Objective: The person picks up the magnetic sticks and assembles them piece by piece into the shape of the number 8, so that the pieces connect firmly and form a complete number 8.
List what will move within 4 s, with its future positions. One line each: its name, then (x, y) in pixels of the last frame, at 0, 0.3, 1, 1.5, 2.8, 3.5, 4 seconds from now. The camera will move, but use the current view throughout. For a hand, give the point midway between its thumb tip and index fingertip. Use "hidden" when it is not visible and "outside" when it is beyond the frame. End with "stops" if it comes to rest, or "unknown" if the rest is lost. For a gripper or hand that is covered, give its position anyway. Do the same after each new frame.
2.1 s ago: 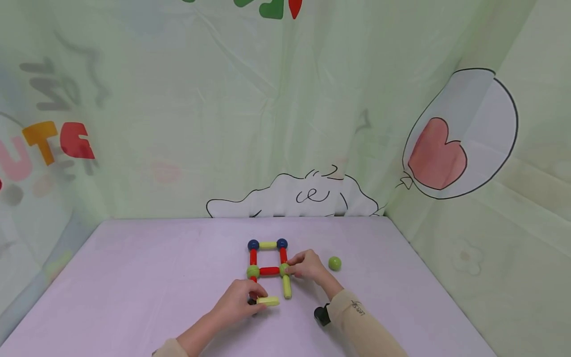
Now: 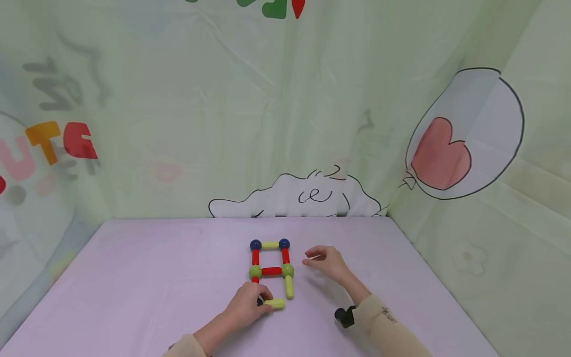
green magnetic ball: (337, 264) (337, 264) (337, 264) (336, 263) (303, 300) (293, 304) (293, 304)
right hand: (317, 257) (330, 251) (348, 251) (347, 259) (313, 295) (304, 298) (304, 297)

